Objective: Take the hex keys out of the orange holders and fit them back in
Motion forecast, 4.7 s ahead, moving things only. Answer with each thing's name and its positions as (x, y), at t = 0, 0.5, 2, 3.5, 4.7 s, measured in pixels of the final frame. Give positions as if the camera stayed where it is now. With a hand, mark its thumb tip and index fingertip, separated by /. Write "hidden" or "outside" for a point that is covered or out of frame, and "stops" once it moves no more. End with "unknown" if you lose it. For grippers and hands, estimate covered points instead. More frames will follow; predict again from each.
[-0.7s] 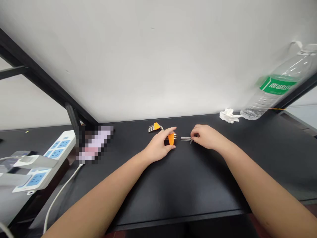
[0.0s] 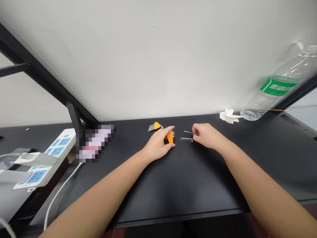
medium silver hex key: (189, 132) (179, 136) hidden hidden hidden
small silver hex key: (186, 138) hidden (189, 136) (178, 138) hidden
left hand: (174, 145)/(174, 128) (176, 144)/(175, 127) (175, 146)/(179, 133) (175, 145)/(175, 129) (172, 142)/(174, 131)
right hand: (196, 136)/(195, 137) (187, 136)/(185, 140) (198, 139)/(198, 141) (186, 137)/(182, 142) (196, 141)/(195, 141)

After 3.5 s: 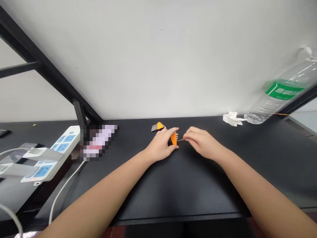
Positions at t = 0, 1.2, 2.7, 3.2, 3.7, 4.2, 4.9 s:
thin silver hex key: hidden (191, 139) (180, 140) (180, 141) (178, 141) (179, 141) hidden
right hand: (189, 139)/(185, 144) (199, 143)/(198, 143) (188, 140)/(184, 143) (187, 140)/(181, 144) (183, 141)/(178, 142) (183, 141)/(179, 145) (195, 141)/(195, 143)

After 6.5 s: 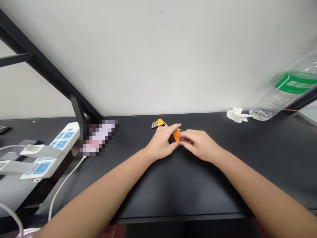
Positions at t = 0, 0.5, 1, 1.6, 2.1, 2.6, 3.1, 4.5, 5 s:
largest silver hex key: hidden hidden hidden hidden hidden (185, 138) (191, 128) (188, 128) (188, 128)
left hand: (179, 142)/(181, 125) (179, 143)/(181, 126) (180, 144)/(182, 126) (181, 145)/(183, 127) (181, 146)/(184, 129) (181, 149)/(185, 131) (177, 143)/(178, 127) (178, 144)/(179, 129) (175, 141)/(176, 127)
right hand: (183, 142)/(182, 144) (184, 142)/(184, 147) (184, 141)/(186, 145) (187, 138)/(185, 136) (186, 138)/(183, 138) (186, 138)/(187, 142) (199, 131)/(199, 133) (189, 135)/(187, 133) (196, 135)/(194, 135)

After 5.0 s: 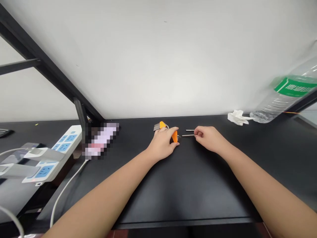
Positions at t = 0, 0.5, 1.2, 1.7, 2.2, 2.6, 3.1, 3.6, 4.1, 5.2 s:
right hand: (198, 137)/(196, 137) (197, 134)/(193, 132) (195, 134)/(190, 133) (186, 142)/(186, 145) (196, 141)/(197, 144) (196, 138)/(198, 141) (195, 137)/(191, 135) (194, 137)/(190, 134) (186, 143)/(187, 147) (193, 138)/(187, 135)

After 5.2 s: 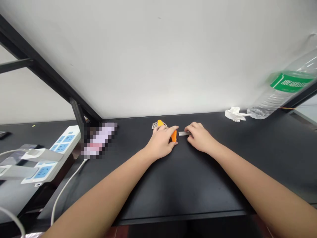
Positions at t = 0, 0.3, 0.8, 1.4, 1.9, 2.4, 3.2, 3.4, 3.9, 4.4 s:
right hand: (191, 135)/(185, 133) (184, 138)/(180, 138) (187, 141)/(189, 143) (193, 138)/(196, 141) (192, 137)/(188, 134) (183, 142)/(183, 146) (185, 143)/(186, 143) (188, 141)/(190, 141) (192, 141)/(192, 142) (188, 140)/(184, 133)

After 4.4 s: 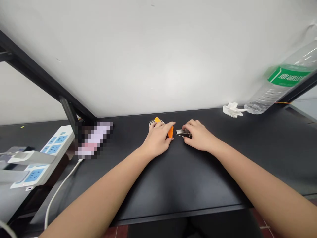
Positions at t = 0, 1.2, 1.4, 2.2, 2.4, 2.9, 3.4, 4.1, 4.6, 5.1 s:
largest silver hex key: hidden hidden hidden hidden hidden hidden hidden (184, 130) (190, 129) (188, 121)
right hand: (186, 137)/(182, 130) (188, 139)/(189, 143) (185, 137)/(186, 137) (185, 136)/(182, 130) (188, 135)/(182, 131) (188, 135)/(182, 131) (188, 136)/(182, 131) (196, 130)/(193, 131) (198, 129)/(195, 128) (196, 125)/(194, 125)

